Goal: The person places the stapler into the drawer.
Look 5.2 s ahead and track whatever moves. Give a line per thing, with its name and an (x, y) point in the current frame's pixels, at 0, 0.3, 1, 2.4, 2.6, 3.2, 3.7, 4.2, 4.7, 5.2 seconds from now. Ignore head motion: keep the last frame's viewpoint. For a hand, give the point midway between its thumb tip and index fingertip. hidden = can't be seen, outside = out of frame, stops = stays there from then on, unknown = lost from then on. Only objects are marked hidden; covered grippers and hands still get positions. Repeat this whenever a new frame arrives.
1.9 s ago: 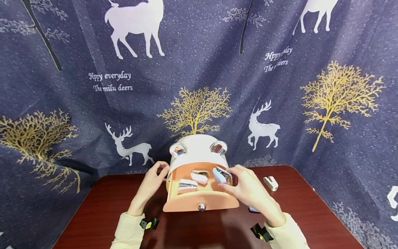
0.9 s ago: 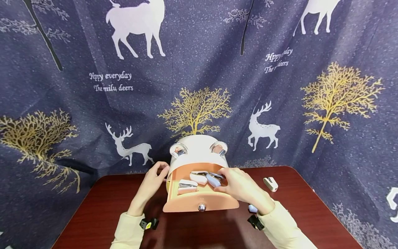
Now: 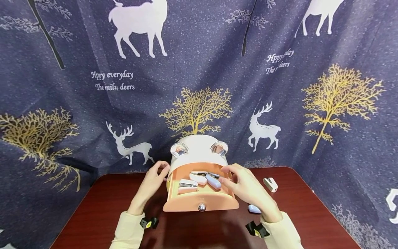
peach pink drawer: (201, 199) (201, 199) (201, 199) (201, 198) (200, 197) (200, 188) (199, 180) (199, 175) stops
right hand: (220, 177) (222, 176) (210, 202) (201, 212) (201, 210) (200, 199) (199, 189) (199, 183) (198, 179) (198, 179)

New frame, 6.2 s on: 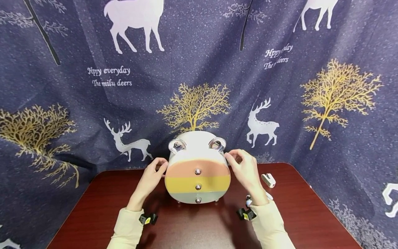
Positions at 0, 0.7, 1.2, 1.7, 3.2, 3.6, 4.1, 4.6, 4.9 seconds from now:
left hand: (166, 164) (166, 164) (165, 166) (167, 174) (197, 188) stops

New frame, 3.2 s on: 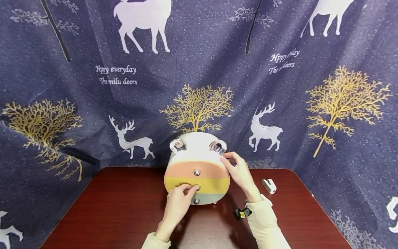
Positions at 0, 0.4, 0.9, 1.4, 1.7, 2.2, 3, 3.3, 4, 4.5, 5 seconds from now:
left hand: (196, 188) (198, 190) (198, 189) (197, 190) (197, 189) (171, 177) (170, 154) stops

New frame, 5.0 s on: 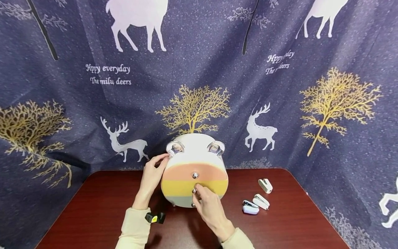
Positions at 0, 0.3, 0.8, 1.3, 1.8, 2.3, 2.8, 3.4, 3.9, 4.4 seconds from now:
yellow drawer: (194, 188) (194, 190) (194, 193) (195, 197) (196, 200) (196, 201) (194, 197) (194, 202) (195, 206) (195, 206)
right hand: (194, 194) (194, 195) (193, 204) (194, 211) (194, 214) (195, 217) (191, 208) (191, 218) (191, 226) (232, 197)

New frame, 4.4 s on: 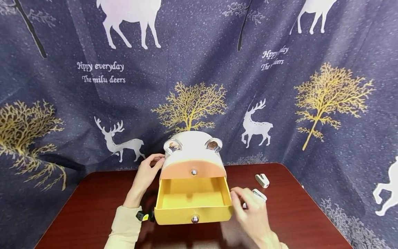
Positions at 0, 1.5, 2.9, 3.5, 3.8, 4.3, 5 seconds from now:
white mini stapler: (262, 181) (262, 179) (260, 174) (249, 177) (243, 179) (219, 184) (186, 193)
right hand: (231, 193) (263, 181) (261, 178) (250, 180) (243, 183) (218, 188) (186, 198)

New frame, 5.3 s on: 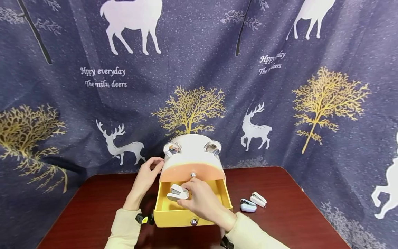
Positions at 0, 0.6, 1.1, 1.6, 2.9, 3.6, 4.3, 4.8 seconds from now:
right hand: (179, 200) (176, 206) (182, 204) (179, 203) (208, 194) (249, 181) (259, 189) (260, 199)

